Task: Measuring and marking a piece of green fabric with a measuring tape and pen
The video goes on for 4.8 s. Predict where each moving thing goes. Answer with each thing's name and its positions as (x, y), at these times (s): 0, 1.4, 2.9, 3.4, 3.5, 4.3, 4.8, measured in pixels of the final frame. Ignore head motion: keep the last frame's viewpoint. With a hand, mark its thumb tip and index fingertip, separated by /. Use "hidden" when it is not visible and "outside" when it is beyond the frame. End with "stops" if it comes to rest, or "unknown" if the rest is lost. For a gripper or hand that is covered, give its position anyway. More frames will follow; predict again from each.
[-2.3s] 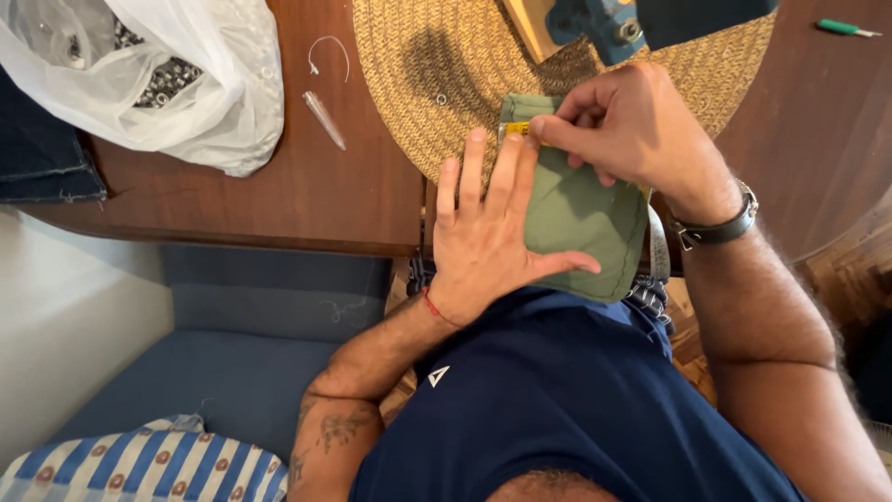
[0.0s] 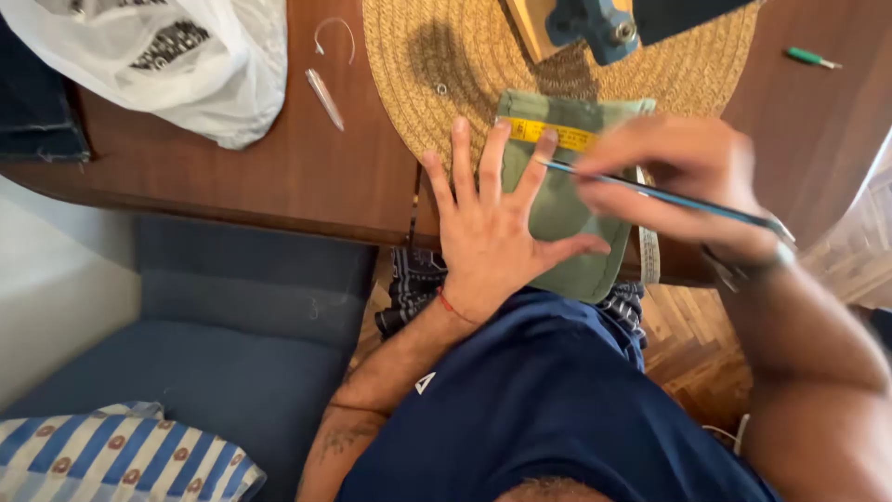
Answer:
yellow and white measuring tape: (571, 138) (524, 130) (525, 127) (527, 128) (528, 130) (590, 182) (585, 159)
blue and black pencil: (658, 194) (623, 138) (628, 129) (623, 132) (643, 141) (669, 215) (643, 201)
left hand: (613, 256)/(552, 137) (609, 244)/(543, 133) (610, 243)/(544, 130) (612, 244)/(546, 133) (611, 246)/(548, 132) (572, 215)/(554, 187) (512, 162)/(535, 149)
right hand: (602, 178)/(589, 169) (545, 122)/(539, 122) (549, 116)/(540, 118) (553, 116)/(542, 114) (566, 114)/(556, 105) (634, 181)/(613, 167) (617, 160)/(606, 160)

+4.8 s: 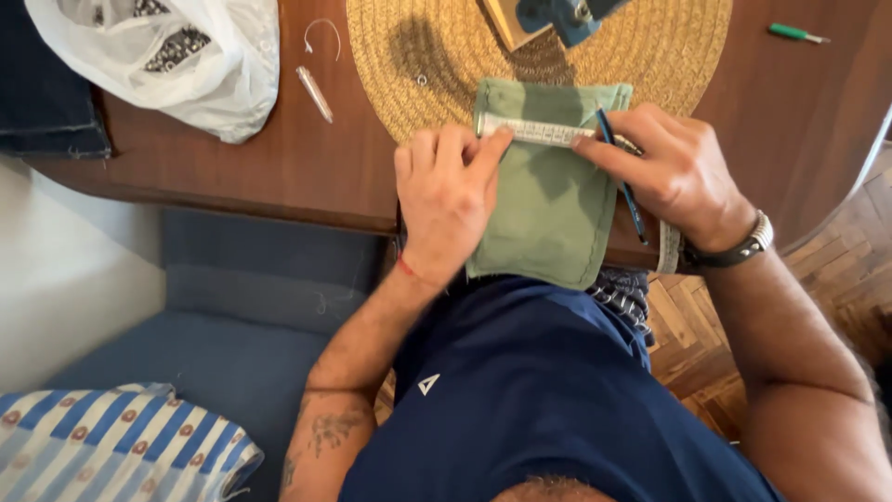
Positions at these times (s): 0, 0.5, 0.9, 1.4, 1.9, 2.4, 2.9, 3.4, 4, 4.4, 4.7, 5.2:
yellow and white measuring tape: (560, 135) (549, 122) (549, 115) (553, 111) (506, 106) (507, 105) (509, 107) (510, 106) (525, 109) (524, 110) (525, 110) (531, 113)
blue and black pencil: (622, 176) (615, 163) (614, 156) (631, 157) (603, 125) (618, 93) (620, 80) (615, 92) (645, 87) (642, 90) stops
left hand: (488, 140)/(509, 126) (591, 225)/(536, 141) (590, 223)/(521, 122) (593, 224)/(528, 114) (590, 225)/(523, 117) (588, 219)/(519, 123) (588, 220)/(520, 127) (589, 221)/(520, 125) (595, 231)/(536, 120) stops
right hand: (595, 136)/(583, 136) (588, 127)/(570, 122) (586, 125)/(566, 117) (588, 141)/(581, 115) (523, 99)/(522, 93) (536, 100)/(527, 97) (537, 93)/(526, 92) (533, 93)/(525, 92) (559, 94)/(550, 91) stops

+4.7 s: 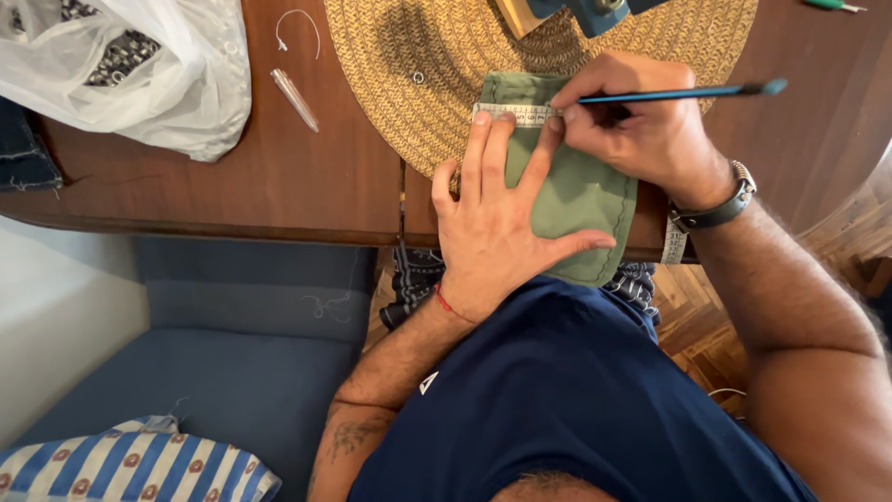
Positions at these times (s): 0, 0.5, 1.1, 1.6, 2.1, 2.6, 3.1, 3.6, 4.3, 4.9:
yellow and white measuring tape: (537, 116) (543, 119) (571, 120) (578, 119) (573, 115) (573, 116) (593, 117) (591, 116) (615, 123) (655, 116)
blue and black pencil: (668, 95) (666, 94) (710, 63) (698, 78) (689, 74) (692, 66) (724, 67) (712, 78) (707, 196) (721, 162)
left hand: (619, 246)/(549, 125) (620, 248)/(550, 129) (620, 247)/(554, 125) (623, 251)/(565, 125) (620, 246)/(560, 123) (620, 246)/(561, 123) (622, 245)/(563, 123) (624, 245)/(564, 123) (641, 220)/(573, 117) (649, 136)/(576, 134)
right hand: (570, 93)/(561, 97) (570, 93)/(561, 96) (599, 83)/(585, 84) (600, 90)/(591, 88) (593, 87)/(588, 89) (594, 86)/(587, 85) (614, 90)/(614, 89) (612, 94)/(608, 95) (634, 181)/(668, 147) (696, 126)/(682, 126)

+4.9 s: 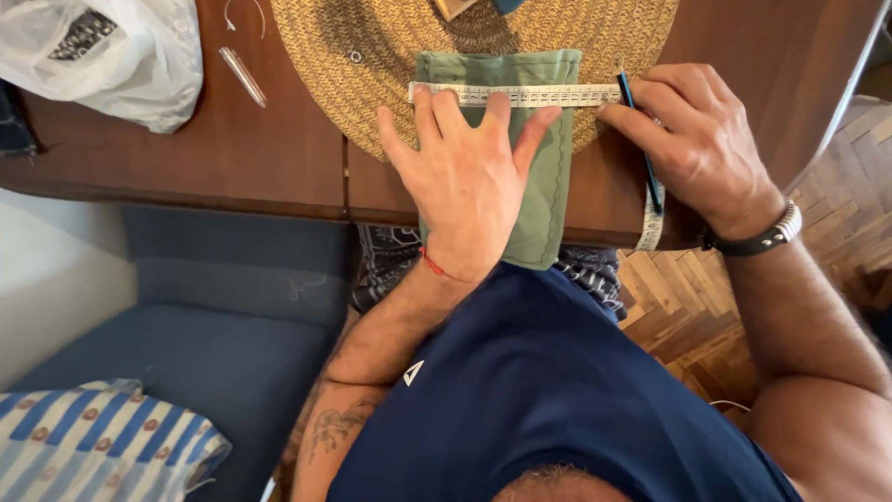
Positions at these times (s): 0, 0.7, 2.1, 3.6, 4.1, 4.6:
yellow and white measuring tape: (571, 95) (538, 92) (565, 99) (568, 136) (470, 261) hidden
blue and black pencil: (641, 142) (664, 42) (691, 46) outside outside outside
left hand: (557, 111)/(494, 110) (552, 89)/(489, 104) (550, 87)/(487, 103) (503, 116)/(477, 99) (341, 217)/(339, 221) unknown
right hand: (617, 107)/(605, 108) (561, 63)/(544, 58) (598, 47)/(589, 43) outside/(759, 23) unknown

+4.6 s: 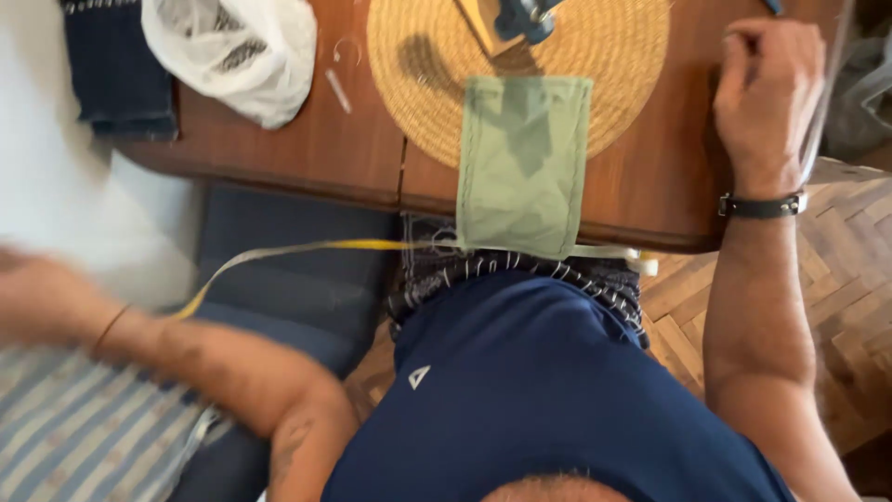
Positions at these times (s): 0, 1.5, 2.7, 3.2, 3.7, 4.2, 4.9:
green fabric pouch: (523, 165) (598, 153) stops
right hand: (735, 42)/(734, 40) (624, 147)/(627, 135) (567, 190)/(576, 187) (558, 191)/(564, 193) stops

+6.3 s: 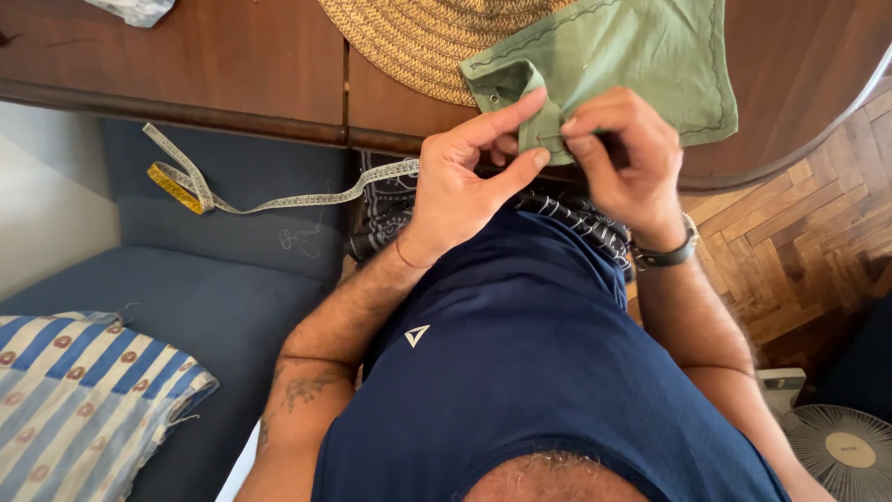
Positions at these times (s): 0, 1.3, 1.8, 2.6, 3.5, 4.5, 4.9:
green seam ripper: (570, 134) (591, 125) (577, 141) (560, 149) (579, 132) stops
right hand: (573, 127)/(571, 131) (597, 121)/(590, 123) (575, 132)/(572, 139) (565, 142)/(563, 145) (579, 128)/(577, 129) (579, 128)/(576, 127) (584, 126)/(583, 124)

